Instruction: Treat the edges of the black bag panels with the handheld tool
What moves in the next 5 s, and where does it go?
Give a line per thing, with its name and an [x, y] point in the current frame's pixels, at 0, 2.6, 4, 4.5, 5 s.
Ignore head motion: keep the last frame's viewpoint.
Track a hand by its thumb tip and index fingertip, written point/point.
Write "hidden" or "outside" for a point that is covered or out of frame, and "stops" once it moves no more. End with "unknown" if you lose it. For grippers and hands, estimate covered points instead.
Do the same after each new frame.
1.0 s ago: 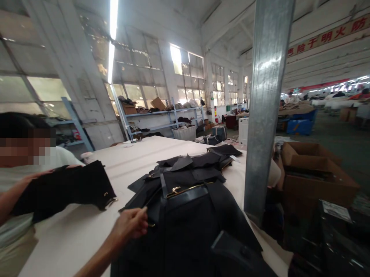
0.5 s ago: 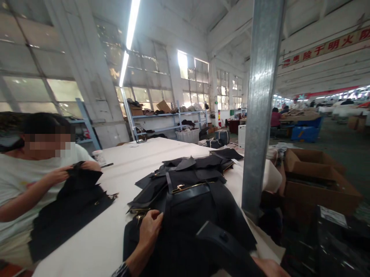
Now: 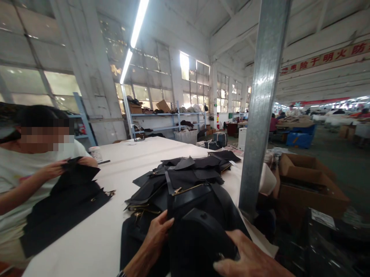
black handheld edge tool: [209, 233] outside [240, 248] outside outside
black bag panel with gold zipper: [197, 208] outside [179, 228] [190, 227] [203, 240]
left hand: [178, 217]/[177, 210] [165, 226]/[150, 238] [137, 171]/[131, 185] outside outside
right hand: [222, 271]/[218, 245] outside outside outside outside

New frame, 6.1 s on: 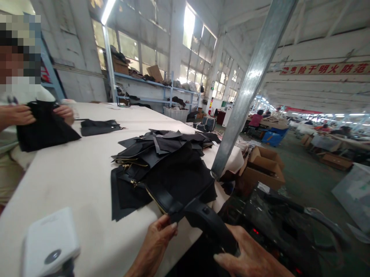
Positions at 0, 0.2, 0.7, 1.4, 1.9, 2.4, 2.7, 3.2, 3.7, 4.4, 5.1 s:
black handheld edge tool: [209, 223] [201, 227] [207, 224] [205, 202] [211, 205] [209, 204] [207, 203] [211, 188] [230, 207] [252, 235] [242, 220]
black bag panel with gold zipper: [176, 185] [176, 184] [177, 184] [179, 199] [187, 209] [191, 219] [186, 223] [187, 220] [200, 229] [207, 235] [201, 238]
left hand: [178, 223]/[179, 216] [179, 226]/[180, 228] [180, 220]/[176, 228] [155, 196]/[153, 189] [172, 187]/[166, 198] [178, 193]/[169, 208] [169, 192]/[165, 205] [170, 197]/[164, 211] [182, 209]/[180, 207] [173, 230]/[194, 218] [164, 240]/[185, 226]
right hand: [218, 257]/[216, 249] [208, 264]/[208, 251] [216, 259]/[214, 246] [210, 224]/[210, 224] [216, 228]/[214, 227] unknown

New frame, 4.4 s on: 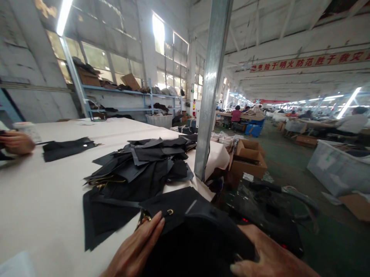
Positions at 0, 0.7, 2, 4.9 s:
black handheld edge tool: [221, 227] [210, 215] [190, 219] hidden
black bag panel with gold zipper: [179, 239] [177, 243] [168, 239] hidden
left hand: [144, 244]/[164, 226] [138, 257]/[158, 235] [144, 260]/[158, 234] unknown
right hand: [237, 268]/[229, 238] [219, 247]/[217, 245] [199, 241]/[204, 240] unknown

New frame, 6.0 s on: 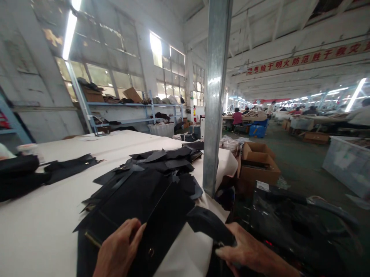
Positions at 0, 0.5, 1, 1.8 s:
black handheld edge tool: [212, 227] [180, 196] [205, 197] [191, 194]
black bag panel with gold zipper: [142, 215] [132, 209] [136, 217] [136, 215]
left hand: [145, 225]/[139, 237] [157, 207]/[160, 209] [163, 230]/[171, 213] [154, 231]/[161, 222]
right hand: [221, 253]/[218, 247] [183, 212]/[186, 211] [208, 216]/[212, 217] [189, 209]/[199, 213]

